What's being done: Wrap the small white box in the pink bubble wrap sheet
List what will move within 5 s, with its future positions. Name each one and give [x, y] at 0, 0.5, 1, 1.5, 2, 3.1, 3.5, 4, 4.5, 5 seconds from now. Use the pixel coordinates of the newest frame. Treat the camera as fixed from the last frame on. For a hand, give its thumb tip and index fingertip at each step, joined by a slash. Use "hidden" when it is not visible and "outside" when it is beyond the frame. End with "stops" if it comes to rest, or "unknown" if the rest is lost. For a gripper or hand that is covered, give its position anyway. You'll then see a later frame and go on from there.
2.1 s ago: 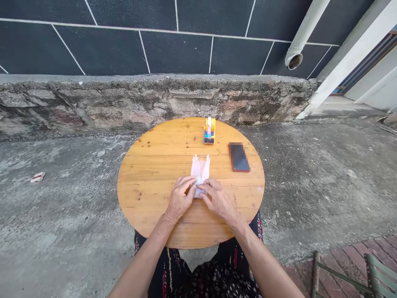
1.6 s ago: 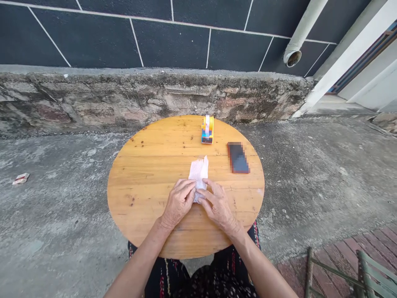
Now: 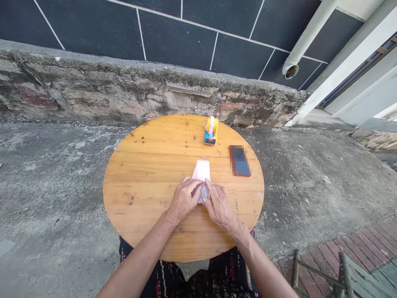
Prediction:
left hand: [200, 187]/[205, 186] [200, 187]/[205, 187] [200, 187]/[205, 187] [200, 187]/[204, 188] [201, 187]/[205, 189] [201, 187]/[205, 189] [201, 186]/[205, 187] [197, 178]/[198, 180] stops
right hand: [205, 198]/[204, 180] [205, 198]/[201, 186] [202, 207]/[204, 185] [208, 201]/[204, 189] [207, 194]/[203, 191] [201, 206]/[201, 192] [205, 201]/[201, 194] stops

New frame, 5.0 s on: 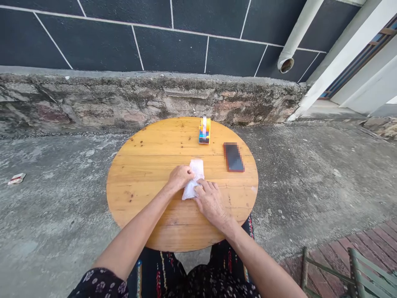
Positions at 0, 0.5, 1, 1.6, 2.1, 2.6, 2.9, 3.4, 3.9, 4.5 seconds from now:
small white box: [190, 190] [192, 190] [194, 191] [196, 191] [196, 191] [196, 192] [197, 199] stops
left hand: [193, 175]/[192, 178] [184, 200]/[191, 191] [188, 196]/[195, 191] [192, 195]/[195, 193] [191, 199]/[197, 190] [190, 197]/[196, 188] [192, 204]/[198, 195] [196, 211]/[200, 194] [196, 211]/[200, 201] [195, 211]/[200, 203]
right hand: [196, 196]/[194, 192] [196, 196]/[194, 190] [201, 196]/[193, 188] [198, 193]/[195, 187] [200, 196]/[194, 191] [200, 195]/[194, 190] [201, 202]/[194, 196] [203, 203]/[194, 198] [204, 205]/[193, 189] [209, 206]/[194, 192]

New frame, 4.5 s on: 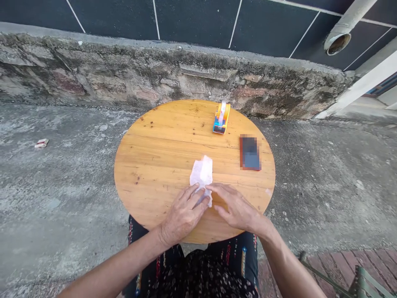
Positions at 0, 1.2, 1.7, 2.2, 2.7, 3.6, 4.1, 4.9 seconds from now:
small white box: [205, 197] [206, 196] [206, 193] [206, 192] [207, 194] [206, 193] [205, 190] [203, 187]
left hand: [203, 206]/[209, 200] [204, 201]/[210, 196] [207, 188]/[213, 188] [208, 187]/[212, 186] [207, 192]/[211, 187] [208, 189]/[213, 187] [208, 185]/[212, 185] [197, 192]/[201, 176]
right hand: [218, 204]/[204, 187] [207, 182]/[210, 190] [208, 177]/[210, 186] [210, 179]/[201, 184] [210, 180]/[202, 186] [213, 183]/[203, 186] [213, 194]/[210, 180] [204, 194]/[206, 180]

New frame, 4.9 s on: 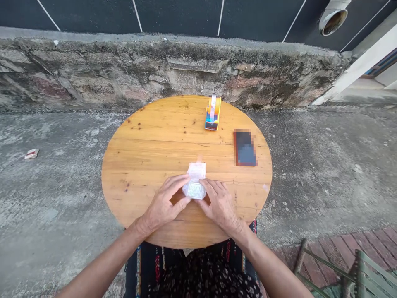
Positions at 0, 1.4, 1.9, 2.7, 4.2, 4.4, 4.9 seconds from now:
left hand: [189, 196]/[193, 179] [193, 177]/[196, 175] [192, 178]/[195, 176] [194, 181]/[196, 178] [191, 180]/[193, 175] [192, 181]/[194, 176] [185, 198]/[191, 175]
right hand: [198, 197]/[198, 181] [196, 183]/[196, 173] [210, 194]/[208, 190] [209, 195]/[206, 180] [212, 193]/[206, 183] [211, 191]/[207, 181] [210, 191]/[204, 181]

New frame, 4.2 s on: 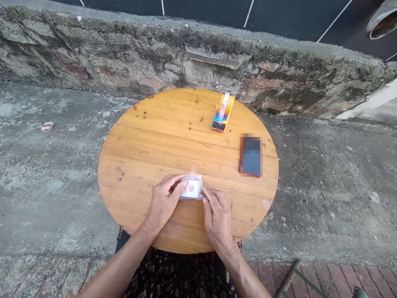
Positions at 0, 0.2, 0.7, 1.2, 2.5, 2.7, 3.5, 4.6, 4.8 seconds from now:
left hand: [186, 182]/[189, 177] [186, 183]/[190, 178] [176, 199]/[187, 176] [179, 193]/[188, 178] [177, 195]/[187, 180] [177, 195]/[188, 180] [184, 199]/[186, 176] [187, 194]/[194, 179] [187, 194]/[193, 178]
right hand: [206, 200]/[201, 187] [205, 196]/[203, 185] [204, 196]/[199, 184] [204, 196]/[198, 183] [194, 169]/[193, 167] [195, 171]/[194, 170] [197, 170]/[195, 173] [194, 175]/[193, 178] [196, 175]/[191, 178]

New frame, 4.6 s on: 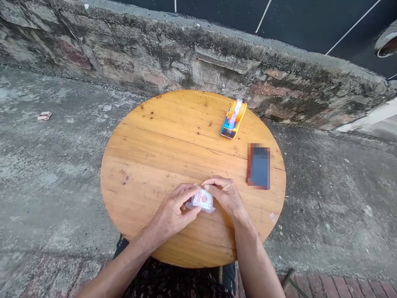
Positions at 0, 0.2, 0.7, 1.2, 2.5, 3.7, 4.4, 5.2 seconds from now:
right hand: [204, 186]/[202, 188] [206, 186]/[200, 189] [208, 186]/[204, 189] [212, 181]/[207, 188] [210, 176]/[209, 181] [208, 185]/[206, 191] [208, 189]/[204, 193] [214, 186]/[207, 187]

